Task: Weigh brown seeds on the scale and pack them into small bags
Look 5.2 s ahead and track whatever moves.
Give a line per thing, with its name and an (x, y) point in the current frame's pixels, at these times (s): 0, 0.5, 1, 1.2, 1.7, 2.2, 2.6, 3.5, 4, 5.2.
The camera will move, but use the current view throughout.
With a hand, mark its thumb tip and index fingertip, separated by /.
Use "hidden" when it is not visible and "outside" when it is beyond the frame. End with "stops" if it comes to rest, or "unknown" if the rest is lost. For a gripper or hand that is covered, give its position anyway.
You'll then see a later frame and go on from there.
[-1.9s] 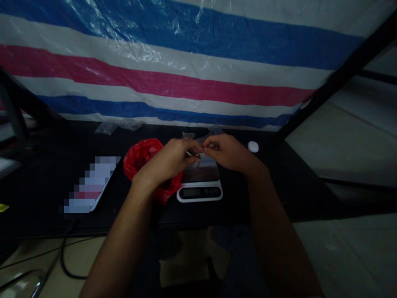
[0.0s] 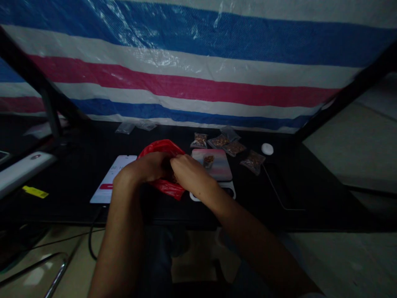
right hand: (177, 166)/(172, 168) (175, 170)/(172, 171) (176, 172)/(172, 172) (175, 171)/(172, 173) (179, 170)/(173, 172) (176, 165)/(171, 167) (193, 151)/(189, 149) (207, 159)/(202, 156) (209, 161)/(200, 154) (218, 156)/(213, 156)

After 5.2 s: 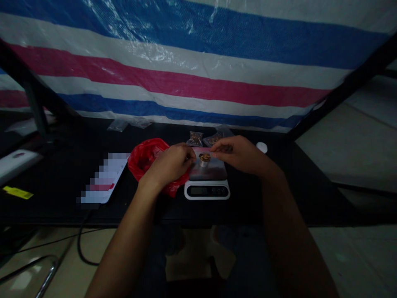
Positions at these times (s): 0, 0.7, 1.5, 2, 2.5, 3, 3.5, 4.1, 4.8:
small clear zip bag: (224, 132) (224, 132) (226, 129) (228, 135) (234, 134) (243, 123) (192, 134) (187, 139) (187, 157)
left hand: (194, 157)/(195, 161) (191, 144)/(196, 146) (182, 146)/(186, 148) (181, 146)/(186, 148) (182, 147)/(188, 148) (185, 141)/(188, 137) (203, 148)/(199, 115) (199, 149)/(195, 123) (195, 167)/(194, 150)
right hand: (213, 154)/(208, 155) (232, 136)/(226, 136) (232, 134)/(228, 132) (235, 140)/(231, 138) (240, 143)/(233, 139) (246, 127)/(242, 126) (198, 140)/(198, 130) (200, 137)/(199, 136) (211, 167)/(204, 156)

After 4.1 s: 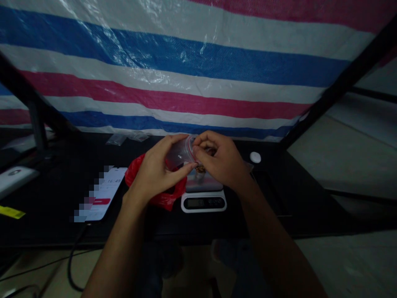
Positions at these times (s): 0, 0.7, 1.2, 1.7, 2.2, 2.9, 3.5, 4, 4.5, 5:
small clear plastic cup: (200, 172) (200, 171) (202, 166) (202, 160) (201, 152) (191, 175) (201, 169) stops
small clear zip bag: (182, 153) (184, 170) (187, 168) (186, 165) (187, 161) (173, 152) (167, 150) (173, 154) (172, 147) (176, 153)
left hand: (194, 163)/(189, 138) (191, 180)/(190, 162) (196, 178)/(193, 161) (198, 176)/(194, 159) (196, 173)/(192, 155) (177, 154)/(174, 142) (173, 149)/(166, 138) (167, 145)/(168, 149) (164, 143)/(167, 145) (174, 154)/(177, 148)
right hand: (195, 151)/(193, 150) (206, 178)/(200, 167) (202, 173)/(196, 164) (202, 168)/(194, 155) (203, 159)/(196, 143) (187, 181)/(183, 177) (159, 207)/(160, 206) (166, 193)/(160, 197) (164, 195)/(155, 199) (166, 189)/(161, 194)

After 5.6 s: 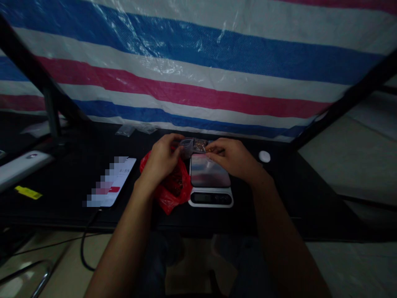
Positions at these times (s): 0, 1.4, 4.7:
left hand: (181, 147)/(184, 138) (180, 141)/(186, 136) (155, 164)/(157, 143)
right hand: (207, 155)/(202, 153) (212, 155)/(204, 151) (170, 186)/(166, 189)

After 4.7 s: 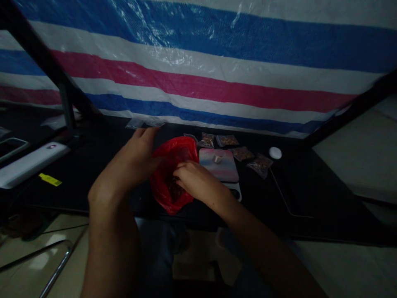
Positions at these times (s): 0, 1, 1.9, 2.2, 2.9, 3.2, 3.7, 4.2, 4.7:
left hand: (164, 157)/(165, 136) (185, 179)/(188, 177) (182, 174)/(186, 177) (182, 171)/(187, 173) (183, 169)/(188, 168) (182, 168)/(189, 168) (183, 167)/(191, 166) (209, 155)/(213, 156) (220, 153)/(224, 158)
right hand: (178, 179)/(174, 182) (203, 149)/(195, 147) (217, 149)/(211, 149) (218, 150)/(212, 150) (207, 150)/(200, 152) (206, 151)/(201, 153) (214, 140)/(207, 141) (226, 149)/(221, 151) (228, 152)/(224, 154)

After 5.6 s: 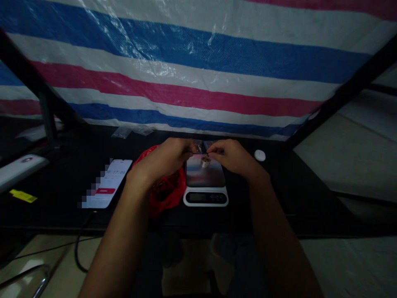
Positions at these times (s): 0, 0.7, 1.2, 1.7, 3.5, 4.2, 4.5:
left hand: (191, 153)/(196, 156) (173, 172)/(179, 174) (152, 170)/(153, 173) unknown
right hand: (212, 154)/(206, 156) (190, 160)/(183, 164) (163, 192)/(158, 193) (162, 188)/(159, 191) (175, 166)/(168, 166) (204, 156)/(203, 162) (205, 157)/(202, 163)

